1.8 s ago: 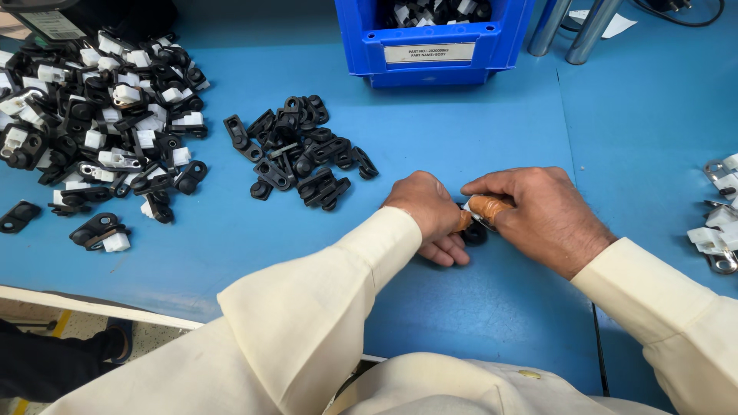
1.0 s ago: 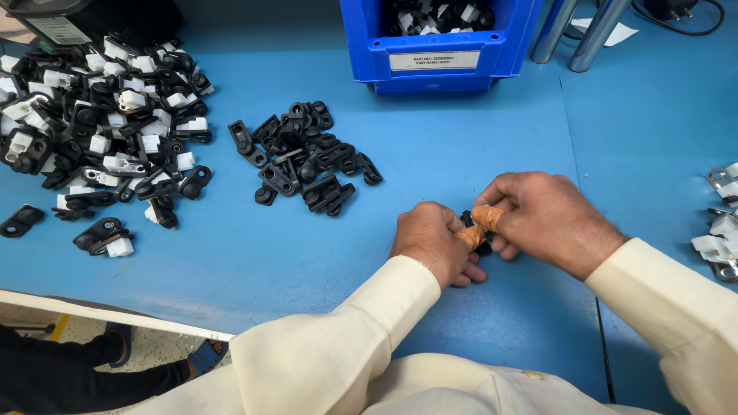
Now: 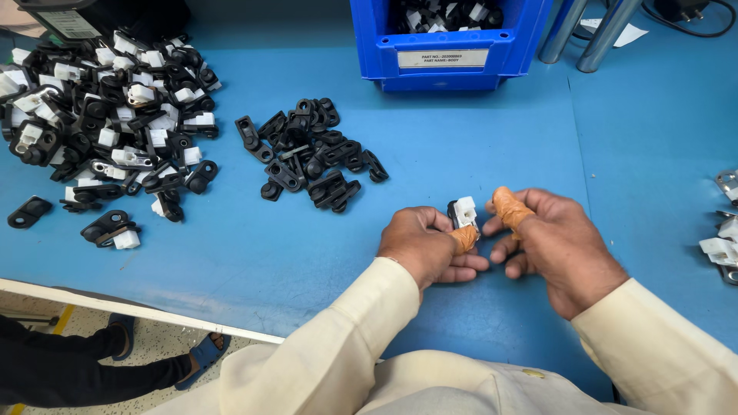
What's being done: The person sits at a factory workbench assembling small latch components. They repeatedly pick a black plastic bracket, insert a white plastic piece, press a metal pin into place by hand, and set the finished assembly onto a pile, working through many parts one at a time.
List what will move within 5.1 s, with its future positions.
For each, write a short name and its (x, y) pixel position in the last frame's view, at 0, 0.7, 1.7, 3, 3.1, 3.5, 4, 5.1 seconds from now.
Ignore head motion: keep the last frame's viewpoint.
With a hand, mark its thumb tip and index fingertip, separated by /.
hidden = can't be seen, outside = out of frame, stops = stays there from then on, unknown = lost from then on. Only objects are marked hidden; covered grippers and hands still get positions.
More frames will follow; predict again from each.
black rubber boot bracket: (454, 217) (472, 216) (471, 233) (482, 242) (481, 242) (479, 240) (459, 237) (456, 242)
white plastic piece with metal tab: (465, 213) (471, 209) (460, 223) (492, 226) (491, 225) (487, 224) (474, 230) (468, 231)
left hand: (471, 230)/(459, 233) (483, 233)/(479, 198) (453, 236)/(463, 220) (472, 236)/(478, 222) (468, 237)/(479, 221) (463, 236)/(465, 221) (449, 244)/(439, 234) (442, 235)/(445, 252)
right hand: (495, 205)/(485, 214) (489, 209)/(488, 224) (488, 228)/(477, 232) (496, 235)/(489, 222) (496, 233)/(487, 222) (492, 229)/(486, 218) (471, 244)/(481, 219) (478, 245)/(470, 217)

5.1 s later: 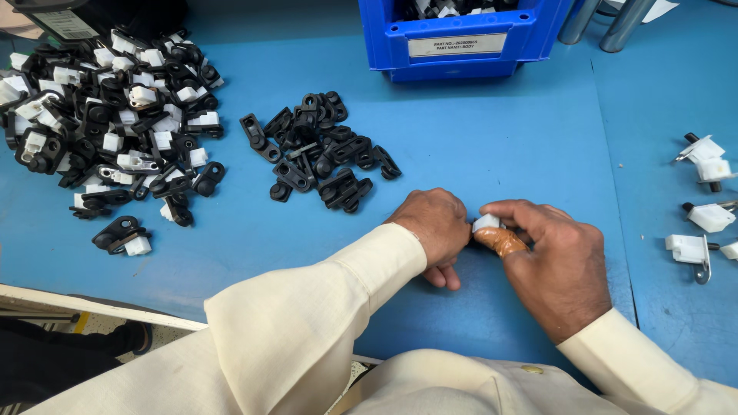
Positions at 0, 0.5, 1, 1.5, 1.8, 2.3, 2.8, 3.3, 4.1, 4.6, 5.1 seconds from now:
black rubber boot bracket: (474, 235) (474, 230) (474, 224) (483, 233) (482, 233) (478, 233) (481, 232) (463, 212) (478, 221) (474, 212) (488, 209)
white plastic piece with metal tab: (487, 224) (483, 225) (486, 215) (484, 213) (483, 213) (484, 212) (485, 225) (473, 205) (481, 218) (473, 210) (489, 206)
left hand: (459, 229)/(463, 246) (469, 233)/(460, 231) (481, 253)/(473, 250) (473, 232)/(474, 241) (459, 228)/(472, 229) (469, 238)/(470, 239) (484, 234)/(482, 240) (470, 226)/(464, 221) (485, 246)/(475, 205) (487, 231)/(473, 202) (499, 226)/(483, 197)
right hand: (497, 238)/(488, 209) (476, 233)/(480, 215) (492, 219)/(484, 201) (489, 220)/(482, 199) (486, 220)/(484, 200) (498, 223)/(480, 211) (478, 205)/(486, 216) (512, 190)/(501, 201) (502, 214)/(502, 235) (517, 230)/(498, 212) (524, 221)/(510, 216)

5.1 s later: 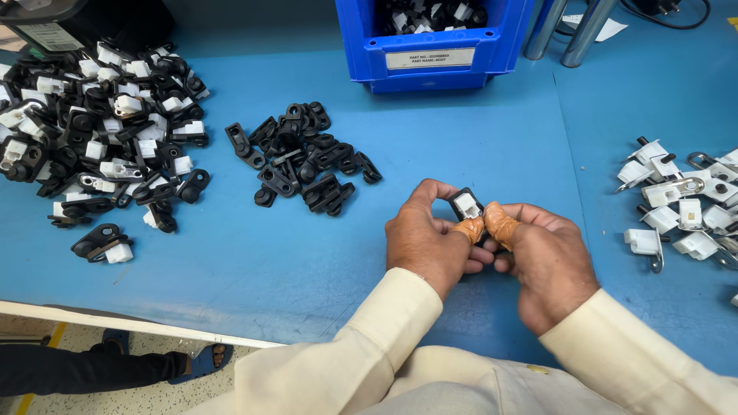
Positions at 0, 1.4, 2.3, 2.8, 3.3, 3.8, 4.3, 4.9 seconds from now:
black rubber boot bracket: (465, 207) (463, 212) (489, 208) (492, 202) (490, 202) (494, 209) (497, 219) (481, 213)
white plastic piece with metal tab: (466, 205) (469, 211) (496, 208) (493, 202) (491, 200) (496, 208) (499, 220) (485, 212)
left hand: (475, 223)/(459, 196) (480, 219)/(467, 209) (487, 230)/(484, 214) (482, 222)/(483, 221) (479, 221)/(483, 216) (495, 217)/(485, 223) (495, 221)/(480, 230) (482, 221)/(471, 220)
right hand: (499, 218)/(486, 214) (499, 208)/(490, 207) (527, 214)/(514, 211) (517, 208)/(507, 220) (511, 204)/(500, 215) (520, 197)/(511, 202) (532, 182)/(512, 199) (513, 192)/(497, 201)

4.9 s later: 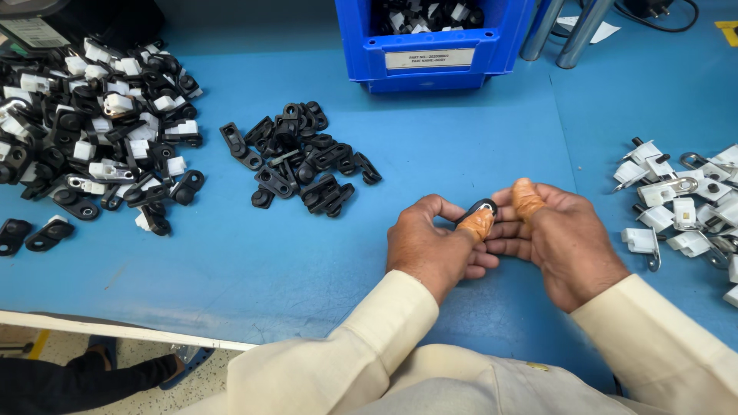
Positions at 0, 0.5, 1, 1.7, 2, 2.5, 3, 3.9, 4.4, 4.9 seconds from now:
black rubber boot bracket: (480, 212) (461, 204) hidden hidden hidden hidden hidden hidden hidden hidden
white plastic piece with metal tab: (483, 211) (469, 199) hidden hidden hidden hidden hidden hidden hidden hidden
black rubber boot bracket: (367, 168) (367, 168) (367, 168) (381, 170) (445, 204) (445, 219) (457, 232) (498, 237) (501, 233) (485, 232)
white plastic piece with metal tab: (640, 241) (640, 241) (640, 241) (640, 241) (629, 238) (625, 235) (548, 222) (514, 219) (510, 210) (497, 223)
left hand: (481, 220)/(469, 220) (458, 218)/(456, 197) (355, 179)/(354, 176) (384, 180)/(374, 163) (459, 222)/(439, 203) (440, 220)/(440, 205) (446, 228)/(439, 218) (485, 230)/(474, 233) (472, 224)/(473, 237) (471, 220)/(477, 232)
right hand: (511, 191)/(495, 200) (493, 191)/(483, 198) (494, 103)/(489, 103) (641, 260)/(664, 238) (623, 260)/(660, 236) (613, 250)/(632, 215) (546, 239)/(565, 205) (515, 234)/(520, 207) (510, 223)/(513, 198) (508, 239)/(496, 215)

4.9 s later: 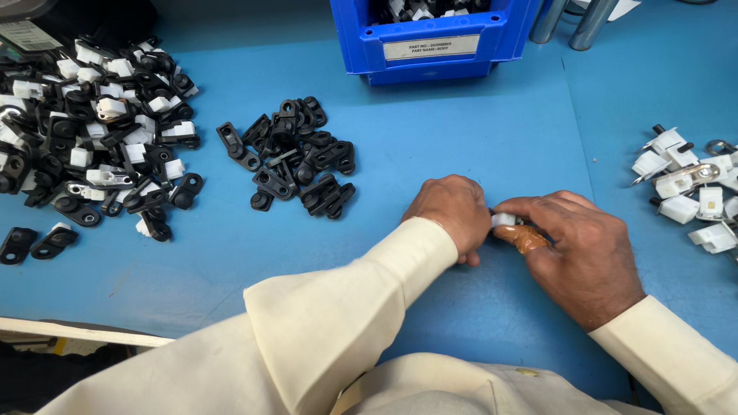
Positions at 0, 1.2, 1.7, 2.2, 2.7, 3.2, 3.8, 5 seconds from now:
black rubber boot bracket: (491, 226) (500, 218) (507, 217) (502, 218) (494, 226) (496, 229) (483, 213) (477, 211)
white plastic piece with metal tab: (503, 220) (498, 198) (503, 192) (501, 198) (496, 202) (497, 203) (492, 203) (481, 205)
left hand: (476, 213)/(483, 225) (482, 216)/(486, 219) (481, 208)/(477, 220) (479, 218)/(489, 217) (476, 237)/(476, 225) (481, 241)/(484, 231) (489, 232)/(470, 208) (483, 228)/(474, 194)
right hand: (516, 232)/(503, 207) (536, 212)/(501, 181) (526, 207)/(501, 181) (520, 205)/(499, 184) (506, 209)/(501, 187) (505, 213)/(498, 206) (494, 203)/(501, 205) (514, 218)/(501, 226)

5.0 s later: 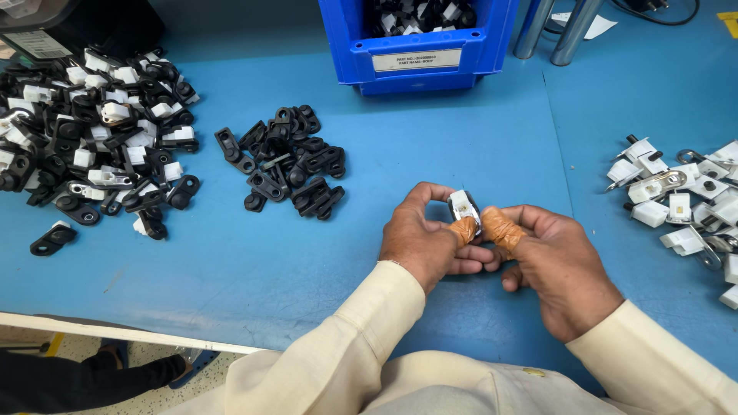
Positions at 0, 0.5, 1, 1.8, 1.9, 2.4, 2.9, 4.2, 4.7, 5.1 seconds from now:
black rubber boot bracket: (460, 213) (463, 219) (470, 218) (473, 210) (473, 209) (492, 231) (488, 225) (490, 209) (494, 215) (486, 211)
white plastic piece with metal tab: (464, 207) (467, 210) (470, 212) (471, 204) (471, 203) (491, 230) (491, 225) (491, 209) (494, 209) (485, 212)
left hand: (465, 229)/(457, 198) (476, 226)/(462, 201) (479, 231)/(462, 207) (475, 233)/(463, 203) (481, 225)/(463, 203) (479, 228)/(478, 203) (489, 243)/(480, 227) (474, 233)/(477, 224) (479, 220)/(478, 225) (474, 223)/(477, 227)
right hand: (495, 221)/(483, 229) (502, 220)/(490, 226) (513, 223)/(494, 226) (506, 218)/(494, 218) (514, 215)/(498, 216) (504, 220)/(502, 227) (516, 204)/(507, 215) (520, 212)/(505, 222) (507, 211)/(499, 207) (500, 202)/(497, 201)

